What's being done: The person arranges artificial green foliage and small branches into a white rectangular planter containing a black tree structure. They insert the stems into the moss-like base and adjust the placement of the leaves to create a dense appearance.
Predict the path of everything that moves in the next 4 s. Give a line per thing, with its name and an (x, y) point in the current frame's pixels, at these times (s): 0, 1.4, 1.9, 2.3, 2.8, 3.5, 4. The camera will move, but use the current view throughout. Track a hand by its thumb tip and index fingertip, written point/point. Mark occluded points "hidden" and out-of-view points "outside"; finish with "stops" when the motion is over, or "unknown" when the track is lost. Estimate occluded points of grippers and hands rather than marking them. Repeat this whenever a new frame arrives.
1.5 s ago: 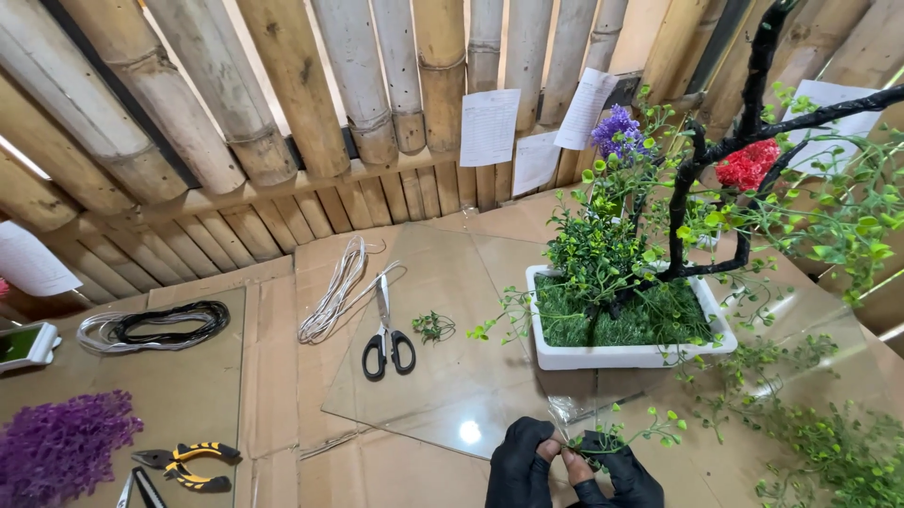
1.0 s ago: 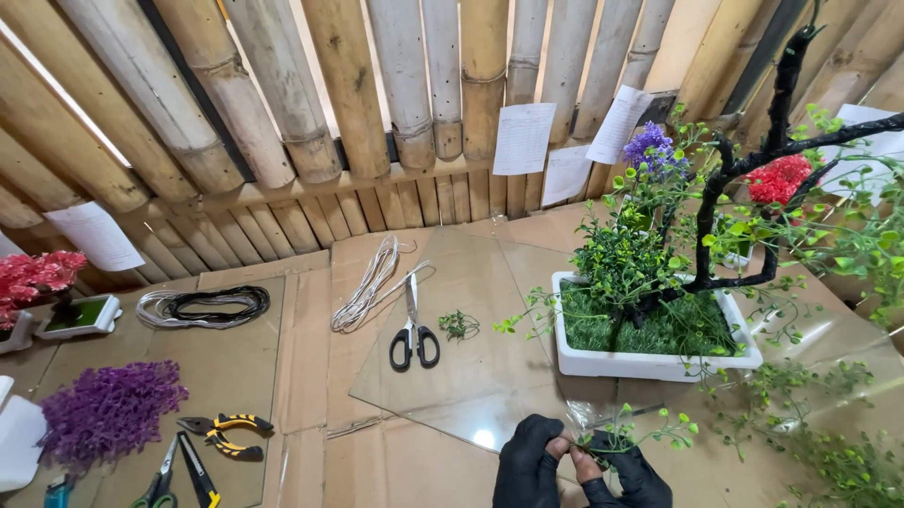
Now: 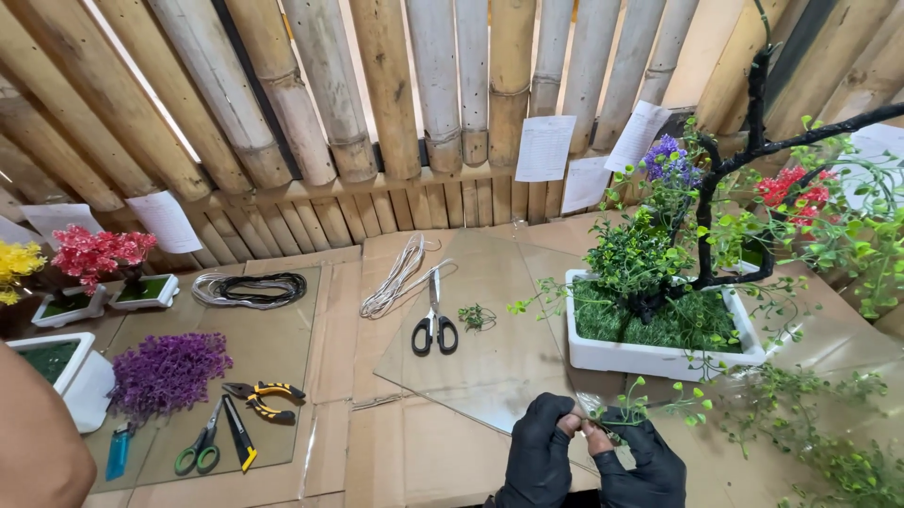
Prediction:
green sprig with round leaves: (655, 406) (682, 312) (682, 317) (674, 321) (651, 334) (632, 344) (632, 342)
left hand: (570, 411)/(580, 413) (603, 319)/(599, 306) (607, 314)/(603, 300) (610, 313)/(603, 298) (608, 310)/(605, 299) stops
right hand: (594, 426)/(596, 413) (620, 315)/(632, 308) (616, 317)/(630, 314) (614, 316)/(636, 314) (616, 328)/(624, 316) (606, 326)/(617, 311) (613, 322)/(620, 314)

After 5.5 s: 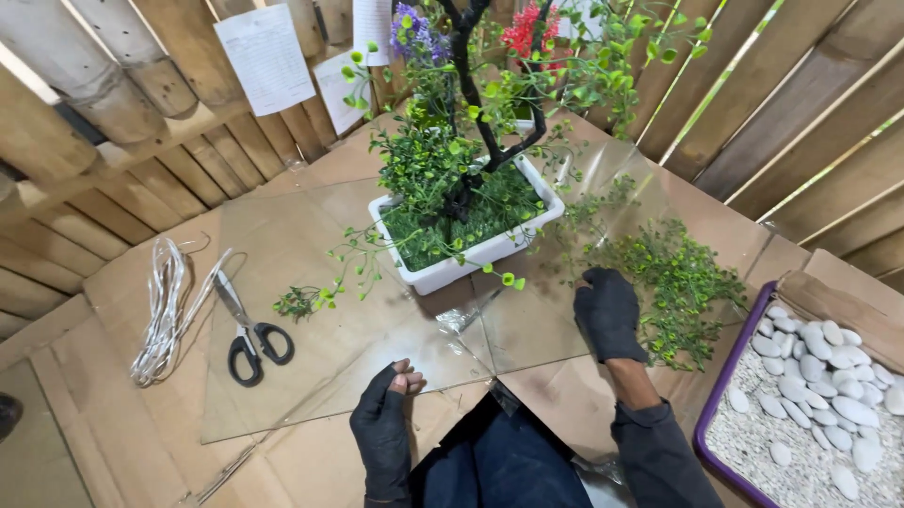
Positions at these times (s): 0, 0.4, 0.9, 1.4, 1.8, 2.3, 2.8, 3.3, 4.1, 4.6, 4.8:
green sprig with round leaves: hidden (622, 282) (471, 413) (398, 416) (403, 388) (440, 382) (468, 400) (465, 383) (415, 374) (398, 306) (395, 299)
left hand: (401, 379)/(404, 365) (410, 381)/(409, 365) (493, 394)/(471, 360) (448, 390)/(444, 380) (450, 387)/(456, 385) (491, 413)/(481, 386) (486, 402)/(466, 369) (476, 394)/(468, 374) (427, 352)/(424, 343) (409, 287)/(409, 283) (405, 281)/(403, 276)
right hand: (580, 285)/(585, 273) (621, 281)/(623, 275) (512, 377)/(505, 362) (478, 378)/(474, 362) (480, 375)/(474, 363) (508, 354)/(500, 346) (496, 373)/(487, 363) (485, 367)/(481, 358) (474, 292)/(472, 277) (437, 258)/(430, 226) (430, 254)/(424, 224)

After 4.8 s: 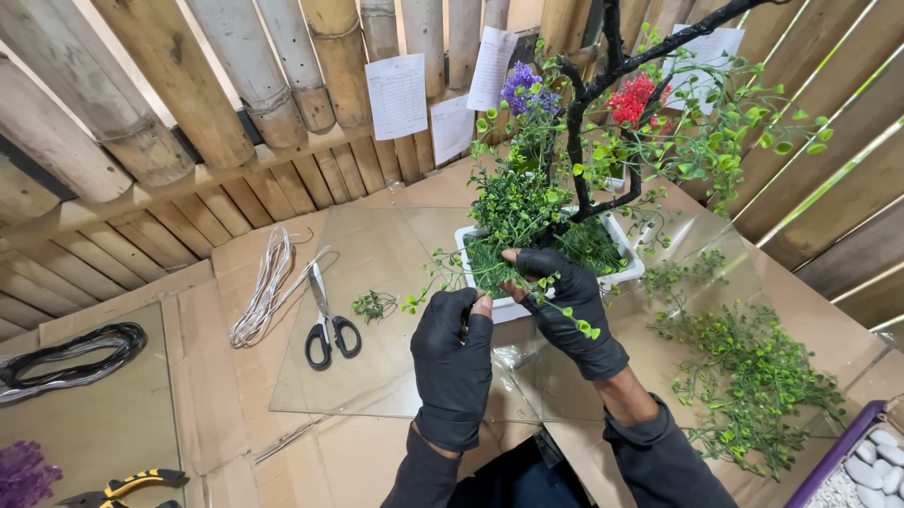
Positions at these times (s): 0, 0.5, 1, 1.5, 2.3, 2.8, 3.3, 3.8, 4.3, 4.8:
green sprig with round leaves: (561, 306) (552, 309) (544, 310) (537, 317) (534, 318) (536, 311) (534, 310) (533, 314) (536, 302) (542, 322)
green sprig with round leaves: (470, 316) (476, 301) (481, 295) (483, 294) (480, 294) hidden hidden hidden hidden hidden
left hand: (483, 301)/(481, 297) (486, 289)/(481, 285) (488, 289)/(486, 287) (490, 288)/(486, 286) (487, 288)/(482, 286) (488, 289)/(483, 295) (491, 290)/(485, 298) (491, 287)/(487, 291) (497, 282)/(491, 285) (496, 311)/(475, 278)
right hand: (507, 283)/(508, 255) (498, 284)/(500, 265) (499, 286)/(502, 269) (506, 286)/(504, 271) (503, 287)/(503, 272) (504, 286)/(502, 272) (506, 279)/(496, 273) (508, 275)/(500, 273) (507, 273)/(501, 273) (530, 283)/(518, 256)

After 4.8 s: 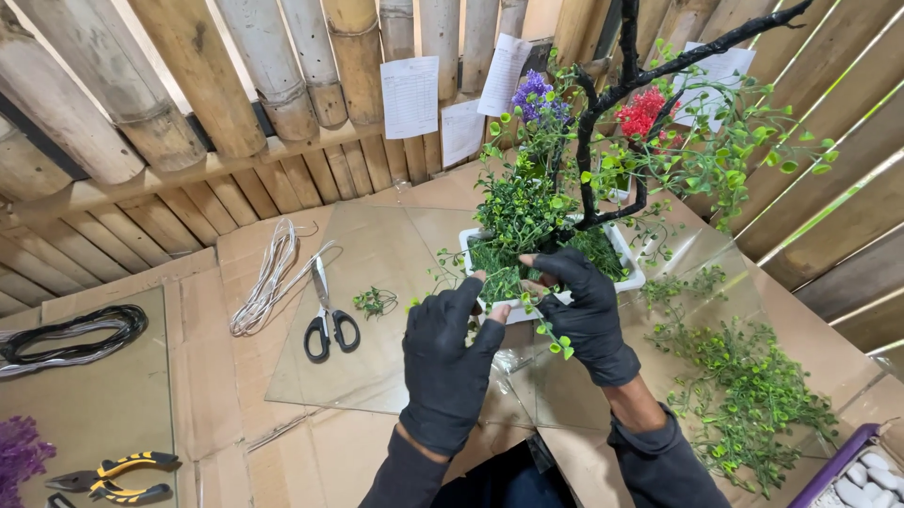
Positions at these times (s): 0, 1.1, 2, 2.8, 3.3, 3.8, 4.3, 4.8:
green sprig with round leaves: (547, 322) (535, 325) (458, 301) (462, 288) stops
green sprig with round leaves: hidden (469, 347) (417, 310) (426, 299) stops
left hand: (502, 308)/(483, 275) (502, 295)/(478, 280) (475, 294)/(457, 281) (478, 282)/(474, 266) (479, 270)/(468, 256) (474, 277)/(471, 261) (477, 264)/(465, 260) (477, 266)/(467, 258)
right hand: (535, 285)/(525, 256) (635, 265)/(644, 261) (619, 271)/(633, 270) (620, 264)/(657, 274) (616, 262)/(653, 273) stops

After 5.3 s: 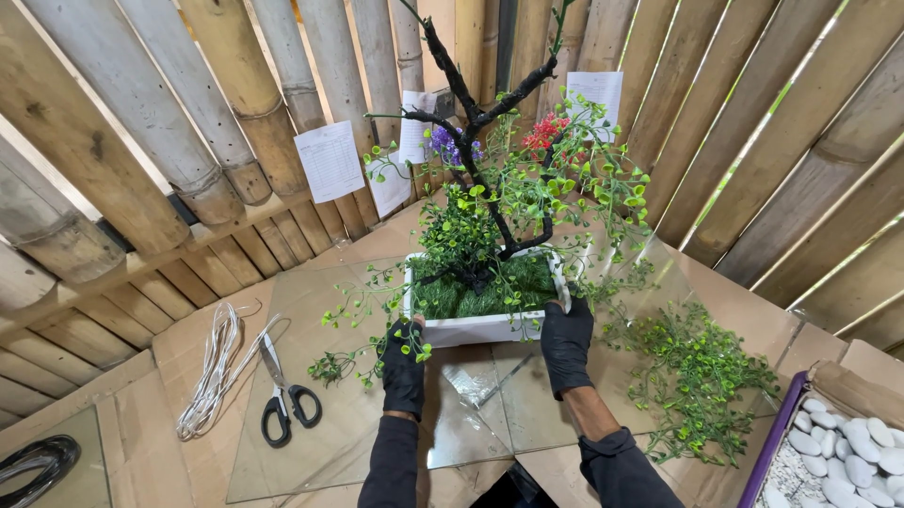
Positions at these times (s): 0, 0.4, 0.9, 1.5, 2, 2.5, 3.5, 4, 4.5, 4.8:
left hand: (426, 312)/(415, 309) (424, 316)/(415, 313) (428, 336)/(422, 320) (426, 319)/(399, 304) (427, 322)/(402, 310) (428, 310)/(415, 298) (418, 317)/(412, 299) (414, 323)/(393, 313) (409, 322)/(396, 305) (411, 324)/(417, 313)
right hand: (549, 283)/(577, 283) (546, 292)/(573, 292) (551, 283)/(578, 279) (553, 285)/(570, 283) (555, 282)/(569, 282) (553, 294)/(571, 290) (482, 342)/(477, 322) (473, 295)/(469, 270) (465, 311)/(458, 295) (597, 377)/(597, 366)

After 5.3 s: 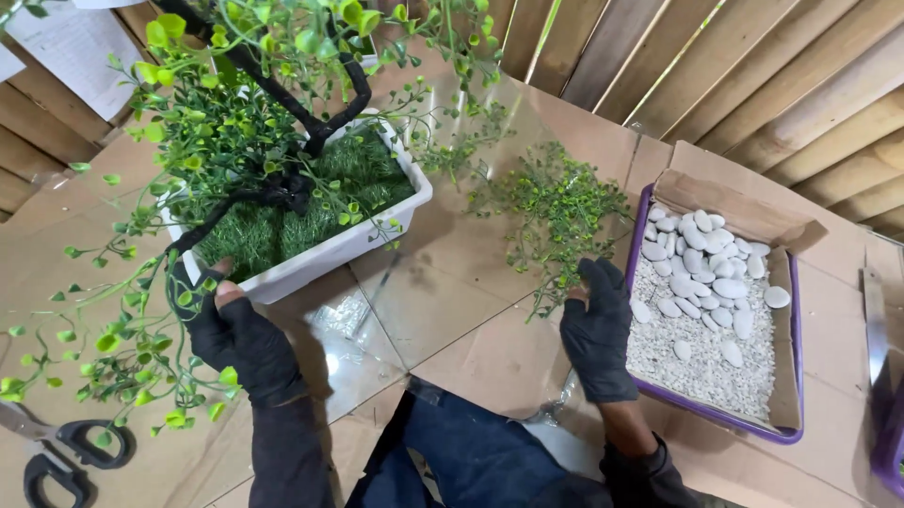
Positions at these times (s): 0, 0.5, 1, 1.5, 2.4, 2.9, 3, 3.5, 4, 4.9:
small dark green foliage tuft: (114, 369) (114, 369) (114, 369) (200, 363) (367, 352) (341, 280) (336, 231) (271, 164) stops
left hand: (225, 284)/(228, 269) (278, 304)/(218, 297) (205, 399)/(170, 372) (182, 396)/(176, 360) (331, 338)/(340, 312) (271, 325)/(329, 321) (279, 295)/(288, 278) (268, 240)/(249, 216) (271, 240)/(256, 208) (286, 238)/(268, 214)
right hand: (575, 287)/(582, 262) (516, 288)/(539, 258) (520, 301)/(519, 283) (514, 304)/(518, 295) (389, 331)/(349, 319) (354, 288)/(348, 268) (340, 258)/(335, 241) (255, 165)/(261, 166) (274, 170)/(269, 162) (254, 177)/(269, 167)

